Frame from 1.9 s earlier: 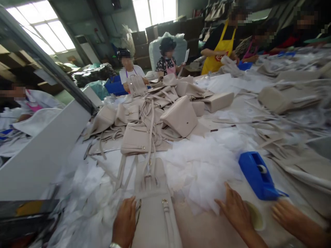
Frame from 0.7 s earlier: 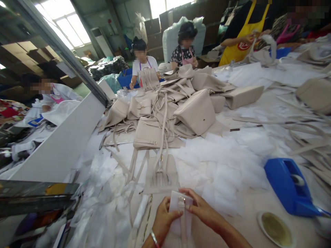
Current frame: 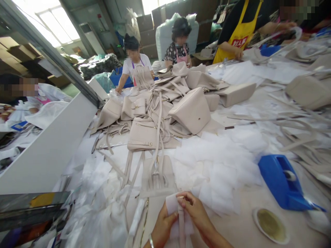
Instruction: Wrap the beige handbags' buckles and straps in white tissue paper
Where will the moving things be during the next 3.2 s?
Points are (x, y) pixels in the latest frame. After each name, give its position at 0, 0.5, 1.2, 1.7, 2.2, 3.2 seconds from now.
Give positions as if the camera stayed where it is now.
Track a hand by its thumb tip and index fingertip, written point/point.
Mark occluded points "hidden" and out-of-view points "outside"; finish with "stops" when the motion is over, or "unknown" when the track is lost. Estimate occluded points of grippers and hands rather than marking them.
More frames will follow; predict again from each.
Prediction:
white tissue paper sheet: (176, 206) (178, 205) (177, 208) (180, 210) (179, 206) (183, 208)
left hand: (179, 214)/(178, 200) (178, 217)/(184, 206) (181, 207)/(186, 204) (180, 204)/(186, 205) (182, 201)/(188, 211) (184, 207)/(189, 210)
right hand: (180, 199)/(177, 198) (180, 197)/(178, 196) (179, 198)/(179, 198) (189, 195)/(183, 190) (183, 202)/(179, 203) (187, 201)/(190, 206)

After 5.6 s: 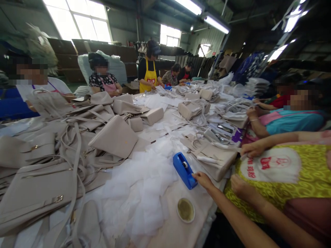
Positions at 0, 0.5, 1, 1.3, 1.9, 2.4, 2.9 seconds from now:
right hand: (192, 174)/(195, 179) (202, 181)/(202, 185) (151, 216)/(153, 220) outside outside outside outside

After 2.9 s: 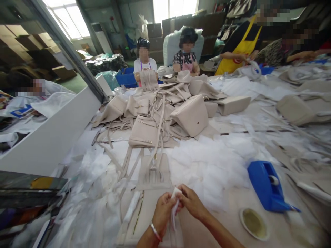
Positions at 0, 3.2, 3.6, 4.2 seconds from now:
beige handbag with buckled strap: (151, 212) hidden (157, 209) (153, 214)
white tissue paper sheet: (176, 198) hidden (180, 204) (179, 208)
right hand: (176, 193)/(177, 197) (304, 214)/(298, 217) (255, 212)/(252, 217) (182, 217)/(180, 221)

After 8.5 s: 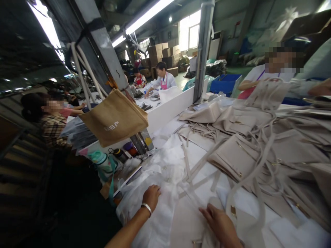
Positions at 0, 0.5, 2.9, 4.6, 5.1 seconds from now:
white tissue paper piece: (164, 198) (163, 212) (192, 232) hidden hidden
left hand: (159, 192)/(161, 192) (156, 198)/(159, 200) (184, 213)/(185, 204) unknown
right hand: (202, 209)/(207, 218) (174, 220)/(173, 221) (213, 240)/(217, 243) unknown

